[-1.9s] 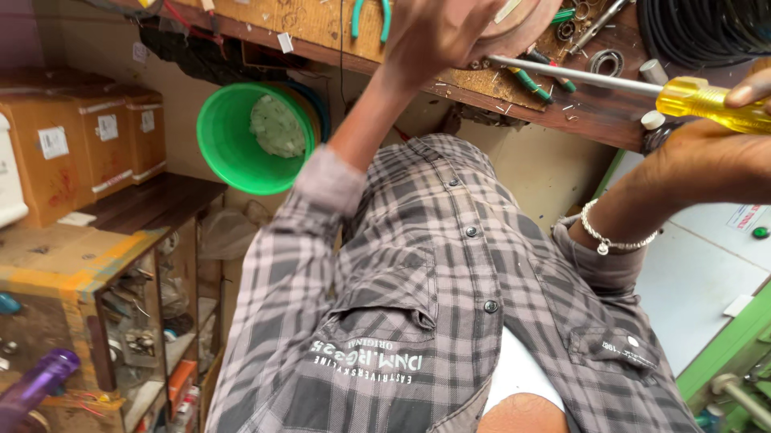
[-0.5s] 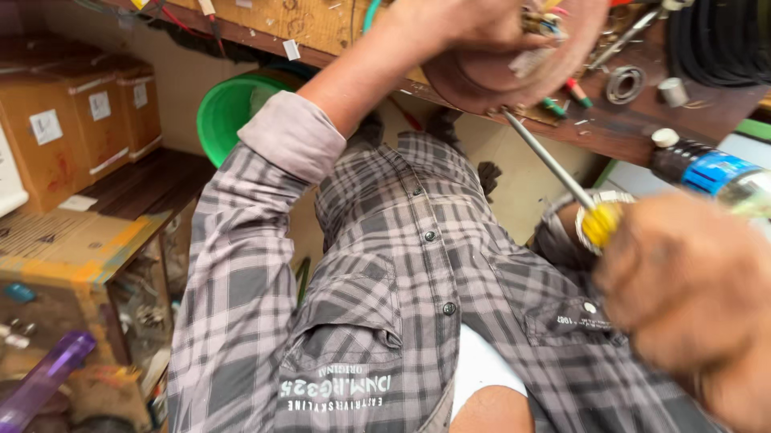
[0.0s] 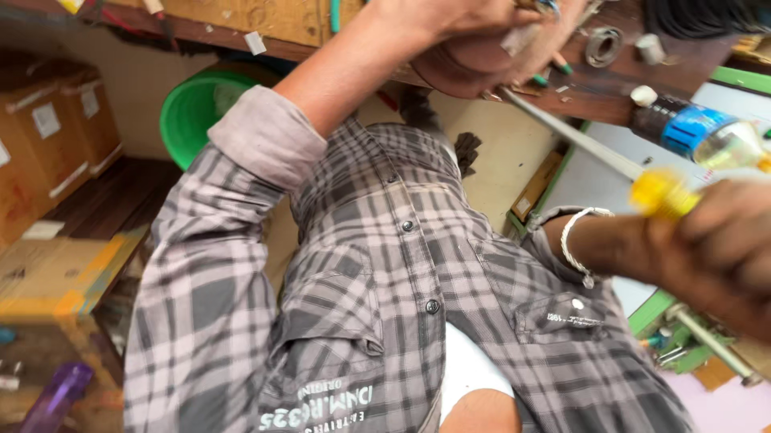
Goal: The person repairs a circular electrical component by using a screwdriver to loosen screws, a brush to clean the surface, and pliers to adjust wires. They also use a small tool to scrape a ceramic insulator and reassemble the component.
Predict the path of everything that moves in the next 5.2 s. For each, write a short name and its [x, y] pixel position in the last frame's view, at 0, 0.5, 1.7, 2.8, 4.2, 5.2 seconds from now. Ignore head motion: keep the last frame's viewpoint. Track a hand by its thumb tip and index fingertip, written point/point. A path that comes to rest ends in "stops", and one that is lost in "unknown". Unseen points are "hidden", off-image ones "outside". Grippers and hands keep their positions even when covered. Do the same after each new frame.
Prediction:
round reddish fan motor housing: hidden [478, 19] outside outside outside outside
yellow-handled screwdriver: [644, 183] [609, 63] outside stops
right hand: [738, 303]/[702, 289] [667, 102]/[660, 82] outside outside [277, 60]/[266, 32] outside

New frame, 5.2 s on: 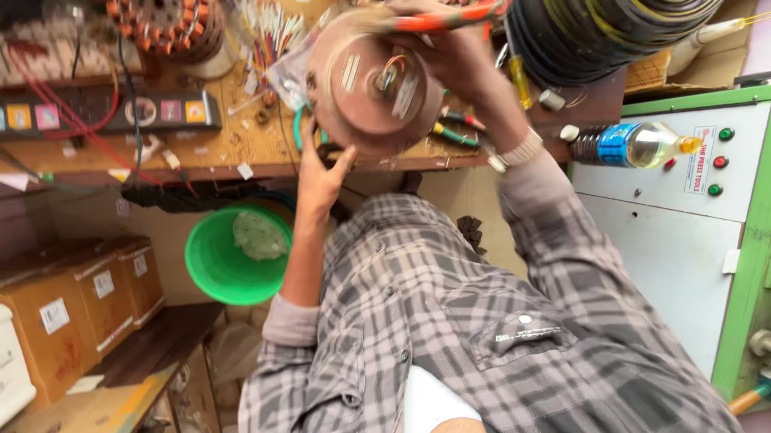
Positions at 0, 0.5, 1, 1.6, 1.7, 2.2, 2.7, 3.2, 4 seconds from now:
round reddish fan motor housing: [376, 84] [384, 48] stops
red-handled paintbrush: [422, 22] [490, 73] stops
copper-wound stator with shaft: outside outside outside [758, 63] [686, 72] [711, 159] [602, 2] outside outside
left hand: [356, 147]/[320, 111] [354, 155]/[369, 157] [510, 162]/[501, 130] outside outside [721, 252]/outside [456, 131]/[469, 123] [425, 151]/[423, 140] [392, 83]/[379, 55]
right hand: [398, 43]/[398, 20] outside outside outside outside outside outside outside [479, 111]/[478, 112]

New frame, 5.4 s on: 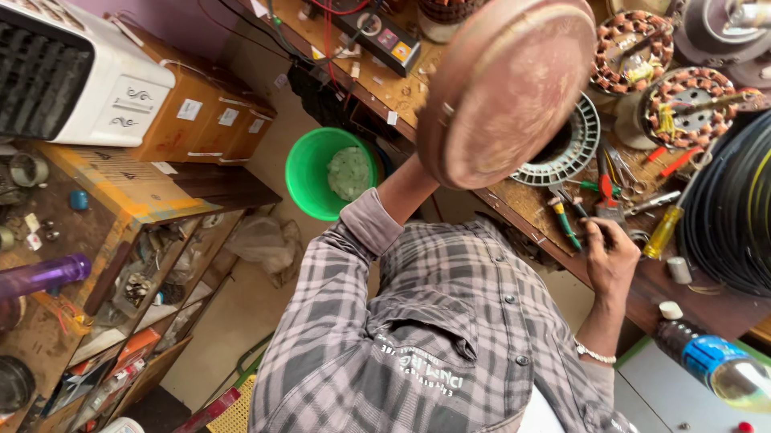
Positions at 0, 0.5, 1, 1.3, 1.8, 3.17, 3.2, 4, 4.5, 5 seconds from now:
round reddish fan motor housing: [506, 90] [555, 136] [571, 145] [605, 134] [576, 139] [584, 143] [584, 143] [584, 143] [577, 140] [590, 130]
small tan ceramic insulator: [457, 84] [457, 84] [457, 84] [457, 84] [457, 84] hidden hidden hidden [635, 238] [600, 208]
left hand: [490, 111]/[503, 60] [554, 111]/[592, 75] [612, 160]/[640, 112] [599, 97]/[617, 69] [549, 149]/[550, 141] [460, 97]/[454, 88] [457, 100]/[454, 85] [590, 233]/[622, 203] [619, 145]/[643, 118] [631, 123]/[641, 116]
right hand: [591, 223]/[589, 218] [607, 234]/[607, 229] [623, 245]/[620, 239] [644, 242]/[640, 237] [631, 123]/[624, 107] [616, 232]/[618, 227] [618, 233]/[619, 227] [581, 228]/[600, 211] [675, 238]/[672, 219] [685, 233]/[670, 207]

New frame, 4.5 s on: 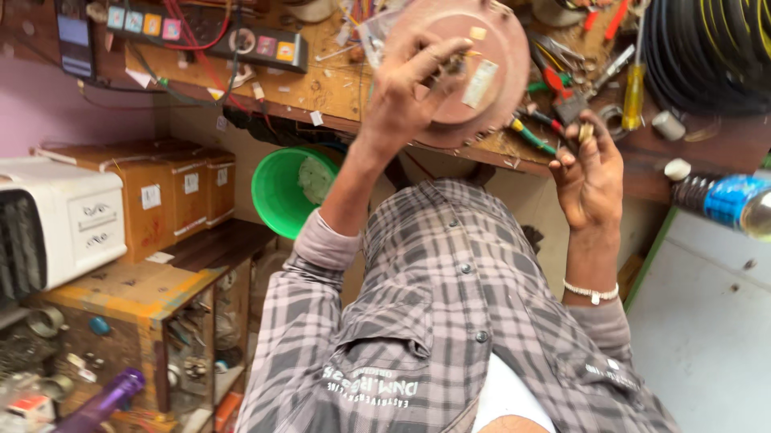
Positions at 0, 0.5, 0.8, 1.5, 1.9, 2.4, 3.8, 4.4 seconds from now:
round reddish fan motor housing: [458, 70] [456, 60] [462, 61] [476, 70] stops
red-handled paintbrush: [563, 96] [563, 96] [563, 96] [563, 96] [554, 81] [646, 161] [633, 128] [633, 128]
small tan ceramic insulator: [585, 132] [567, 115] [541, 113] [495, 135] [500, 114] [519, 139] [526, 178] [524, 178]
left hand: [464, 73]/[467, 37] [461, 46]/[466, 36] [466, 53]/[462, 48] [506, 136]/[537, 110] [492, 122]/[520, 97] [513, 153]/[529, 132] [522, 194]/[531, 166] [526, 192]/[531, 164]
right hand: [590, 133]/[585, 111] [593, 125]/[572, 102] [539, 129]/[566, 92] [526, 141]/[535, 94] [558, 113]/[579, 71] [616, 156]/[624, 144] [527, 191]/[543, 171] [529, 200]/[545, 184]

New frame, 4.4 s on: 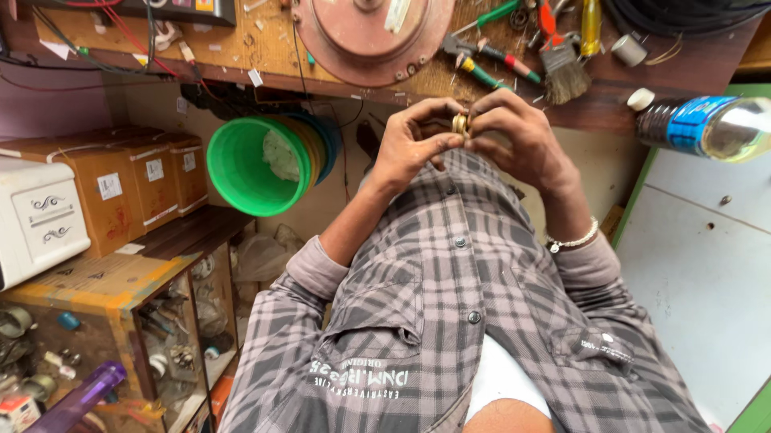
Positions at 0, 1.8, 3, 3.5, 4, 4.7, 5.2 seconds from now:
small tan ceramic insulator: [461, 125] [384, 112] [432, 101] [442, 96] [445, 98] [451, 102] [462, 120]
steel scissors: hidden hidden [564, 116] [506, 147] [560, 131] [522, 120] [521, 120]
left hand: [460, 138]/[463, 107] [386, 130]/[384, 112] [422, 121]/[430, 103] [431, 112]/[440, 97] [436, 116]/[436, 101] [437, 114]/[442, 105] [451, 125]/[454, 118]
right hand: [464, 147]/[475, 127] outside [582, 114]/[579, 100] [536, 109]/[511, 128] [594, 131]/[591, 116] [523, 126]/[525, 117] [507, 120]/[508, 103]

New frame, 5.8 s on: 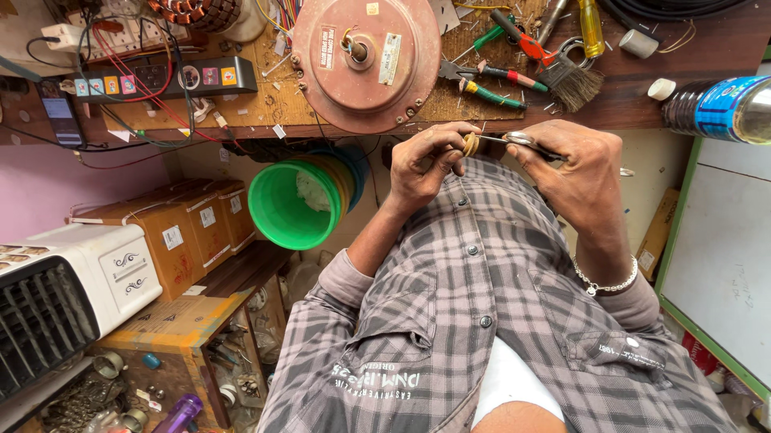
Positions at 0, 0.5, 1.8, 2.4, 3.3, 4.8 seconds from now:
small tan ceramic insulator: [471, 144] [477, 153] [477, 127] [474, 127] [485, 129] [483, 136]
steel scissors: [524, 142] [533, 147] [515, 152] [528, 132] [557, 126] [525, 158]
left hand: [461, 151]/[463, 146] [469, 159]/[471, 153] [464, 136]/[471, 129] [459, 127]/[470, 123] [472, 147]/[478, 128] [478, 145]/[481, 130]
right hand: [512, 145]/[518, 135] [524, 153]/[530, 141] [508, 152]/[512, 142] [503, 139]/[506, 130] [530, 132]/[534, 123] [518, 153]/[514, 148]

